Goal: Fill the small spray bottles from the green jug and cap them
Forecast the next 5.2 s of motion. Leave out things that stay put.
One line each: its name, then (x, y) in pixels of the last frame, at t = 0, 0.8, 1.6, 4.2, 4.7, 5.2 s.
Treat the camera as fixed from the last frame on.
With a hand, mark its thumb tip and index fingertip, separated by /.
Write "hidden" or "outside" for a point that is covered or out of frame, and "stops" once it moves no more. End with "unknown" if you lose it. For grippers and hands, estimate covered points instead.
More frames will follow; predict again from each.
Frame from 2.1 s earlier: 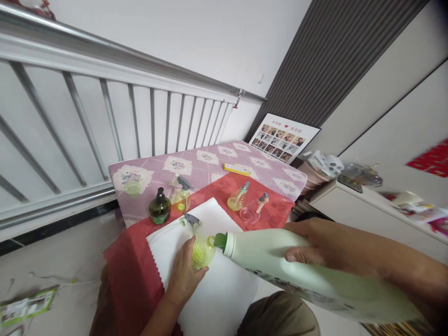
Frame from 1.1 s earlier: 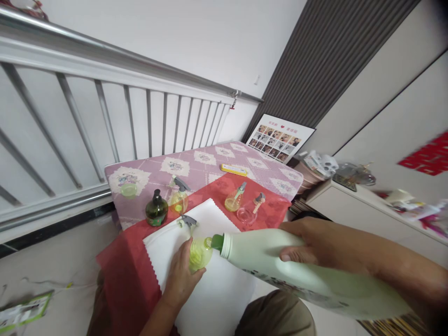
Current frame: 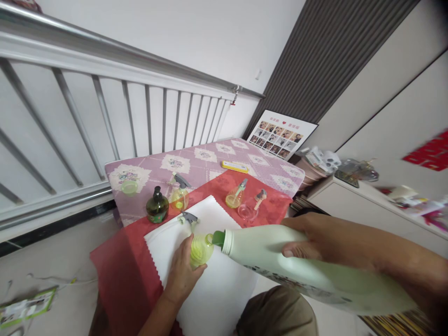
pale green detergent jug: (301, 266) (302, 267) (301, 268) (299, 264) (300, 266) (279, 243)
right hand: (280, 247)/(289, 248) (279, 248)/(289, 247) (280, 250)/(290, 250) (284, 246)/(287, 248) (282, 245)/(289, 240) (273, 223)/(269, 225)

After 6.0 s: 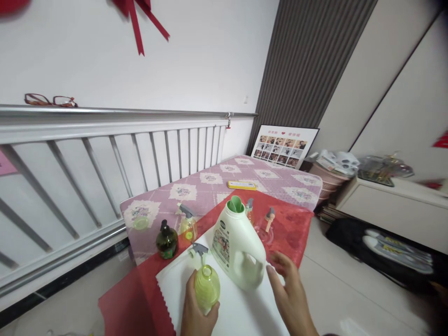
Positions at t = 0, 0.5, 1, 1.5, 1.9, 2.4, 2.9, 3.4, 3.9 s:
ribbed yellow spray bottle: (206, 287) (189, 282) (192, 279) (203, 283) (210, 286) (212, 288) (208, 286) stops
grey and green spray head: (199, 249) (198, 244) (206, 238) (215, 231) (281, 246) (273, 242) (216, 259) stops
left hand: (208, 302)/(192, 271) (197, 288)/(173, 276) (201, 286)/(175, 272) (206, 297)/(187, 270) (208, 301)/(196, 271) (209, 304)/(199, 270) (207, 301)/(194, 271) stops
right hand: (268, 264)/(271, 254) (197, 247)/(193, 241) (191, 251)/(193, 243) (211, 239)/(206, 229) (272, 256)/(272, 246) (271, 255)/(269, 254) (220, 273)/(213, 273) (221, 270)/(214, 271) (220, 273)/(208, 249)

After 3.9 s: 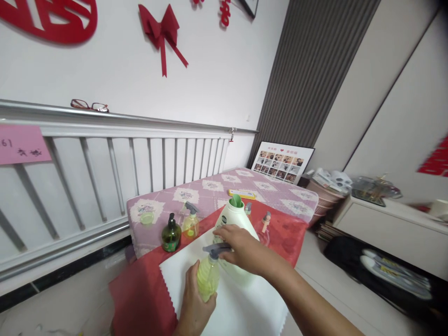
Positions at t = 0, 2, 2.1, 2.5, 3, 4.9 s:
grey and green spray head: (216, 250) (210, 255) (211, 255) (210, 258) (208, 260) (213, 255)
left hand: (207, 293)/(196, 262) (209, 285)/(197, 266) (210, 287)/(197, 265) (209, 288)/(199, 266) (209, 286)/(200, 267) (207, 279)/(199, 264)
right hand: (222, 255)/(212, 236) (206, 264)/(204, 253) (210, 261)/(204, 258) (210, 267)/(214, 261) (212, 264)/(208, 252) (211, 264)/(208, 258)

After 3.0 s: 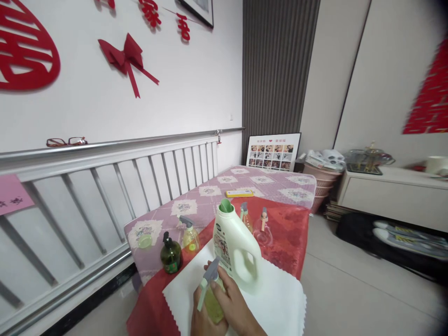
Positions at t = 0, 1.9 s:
grey and green spray head: (209, 275) (215, 268)

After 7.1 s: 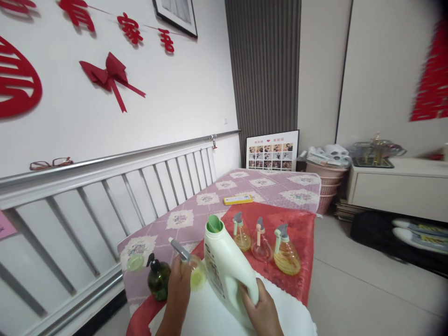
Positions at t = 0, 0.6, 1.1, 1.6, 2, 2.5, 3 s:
clear yellow spray bottle: (192, 286) outside outside outside outside outside outside
grey and green spray head: (185, 265) (202, 312) (204, 317) (204, 320) (201, 324) (203, 327) (203, 328)
right hand: (242, 284)/(244, 284) (241, 289)/(243, 280) outside/(221, 324) (200, 335)/(205, 325) outside/(204, 319) outside/(203, 326) outside/(197, 317)

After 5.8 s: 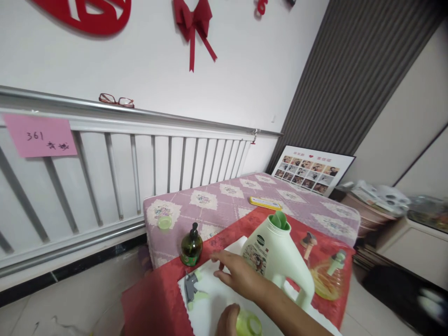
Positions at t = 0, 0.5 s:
right hand: (217, 273)/(206, 261) (342, 290)/(332, 282)

